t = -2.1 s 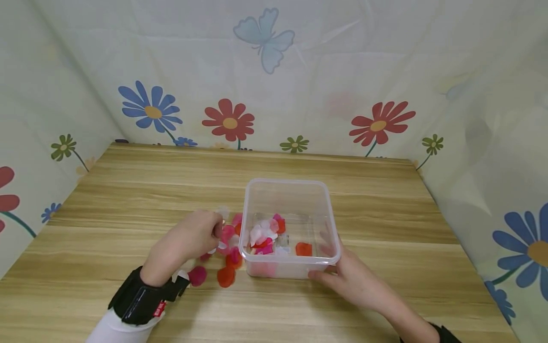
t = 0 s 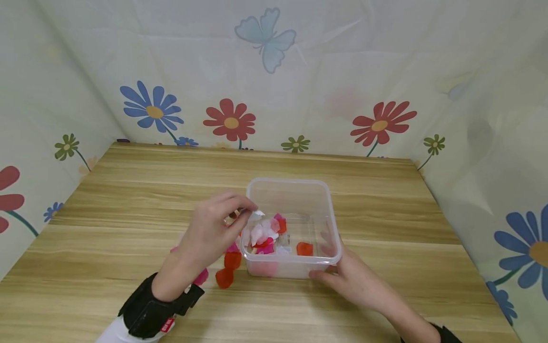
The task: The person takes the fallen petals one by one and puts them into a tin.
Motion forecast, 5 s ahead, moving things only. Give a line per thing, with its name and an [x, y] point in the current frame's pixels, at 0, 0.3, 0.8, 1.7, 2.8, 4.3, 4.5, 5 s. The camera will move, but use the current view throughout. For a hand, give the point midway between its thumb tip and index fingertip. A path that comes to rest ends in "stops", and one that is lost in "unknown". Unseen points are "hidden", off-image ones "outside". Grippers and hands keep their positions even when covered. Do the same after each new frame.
white petal: [257, 214] [262, 226] hidden hidden hidden hidden hidden hidden
pink petal: [223, 246] [223, 246] [223, 246] [223, 246] [238, 201] [264, 243] stops
left hand: [260, 212] [267, 217] [237, 209] [227, 238] [242, 201] [241, 213] [242, 223] [238, 235]

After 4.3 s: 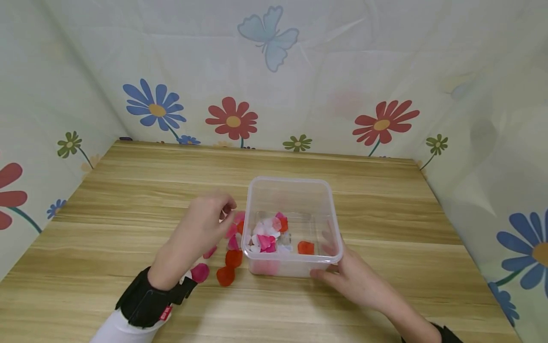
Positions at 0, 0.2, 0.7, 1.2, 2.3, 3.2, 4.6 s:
magenta petal: [234, 242] [234, 242] [234, 245] [229, 244] [229, 215] [261, 215] [258, 247]
left hand: [243, 212] [244, 222] [240, 233] [237, 232] [236, 216] [264, 215] [233, 202]

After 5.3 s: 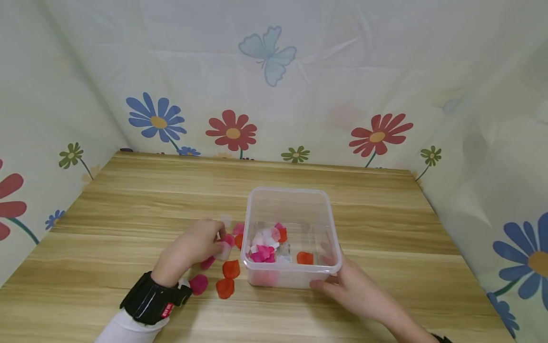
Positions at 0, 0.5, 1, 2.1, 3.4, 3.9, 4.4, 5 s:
pale pink petal: [223, 252] [223, 254] [223, 252] [225, 228] [260, 234] [260, 239] hidden hidden
bright pink petal: [207, 262] [207, 262] [207, 262] [207, 262] [207, 262] [207, 262] [207, 262] [220, 252]
left hand: [231, 242] [230, 245] [226, 240] [232, 225] [266, 230] [242, 215] [229, 239] [227, 249]

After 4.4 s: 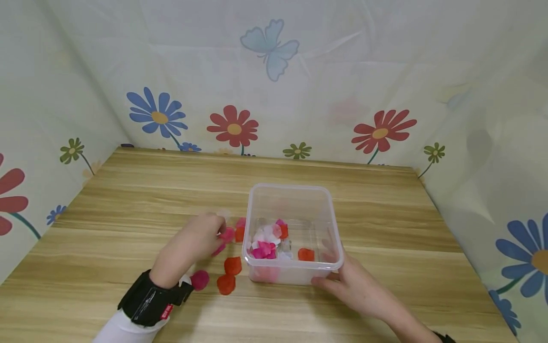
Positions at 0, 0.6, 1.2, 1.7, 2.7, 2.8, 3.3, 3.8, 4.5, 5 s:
bright pink petal: [219, 249] [221, 250] [223, 245] [235, 213] [259, 248] stops
orange-red petal: [233, 266] [233, 266] [233, 266] [233, 266] [233, 266] [233, 266] [233, 266] [233, 266] [233, 264] [232, 244]
left hand: [230, 236] [229, 245] [227, 236] [238, 211] [264, 225] [263, 223] [247, 220] [240, 249] [239, 253] [240, 236]

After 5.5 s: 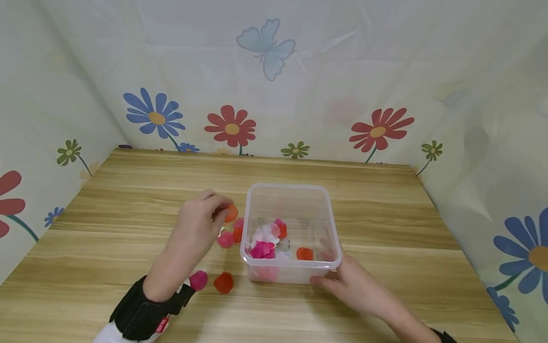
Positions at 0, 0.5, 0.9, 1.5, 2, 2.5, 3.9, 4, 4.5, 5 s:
orange-red petal: [230, 213] [254, 222] [262, 236] [258, 255] stops
orange-red petal: [223, 283] [223, 283] [223, 283] [223, 283] [223, 283] [224, 282] hidden hidden [240, 217] [259, 230]
left hand: [238, 209] [261, 221] [270, 229] [253, 218] [233, 255] [229, 271] [230, 236] [231, 233] [248, 215] [265, 228]

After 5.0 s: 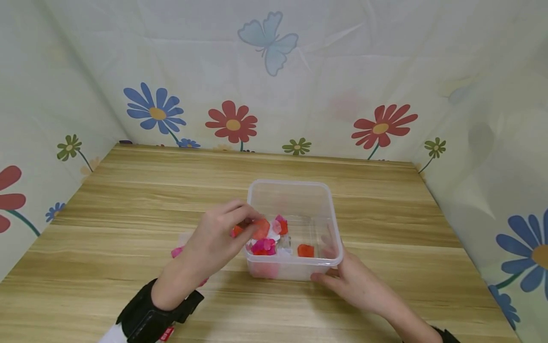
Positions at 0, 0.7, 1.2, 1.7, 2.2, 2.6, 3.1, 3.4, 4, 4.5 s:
orange-red petal: [260, 228] [272, 244] stops
dark magenta petal: [200, 278] [200, 278] [200, 278] [197, 279] [203, 268] [200, 264] [202, 260] [208, 256] [235, 207] [264, 223]
left hand: [266, 226] [240, 225] [219, 253] [210, 267] [211, 259] [215, 247] [214, 246] [219, 244] [242, 207] [267, 221]

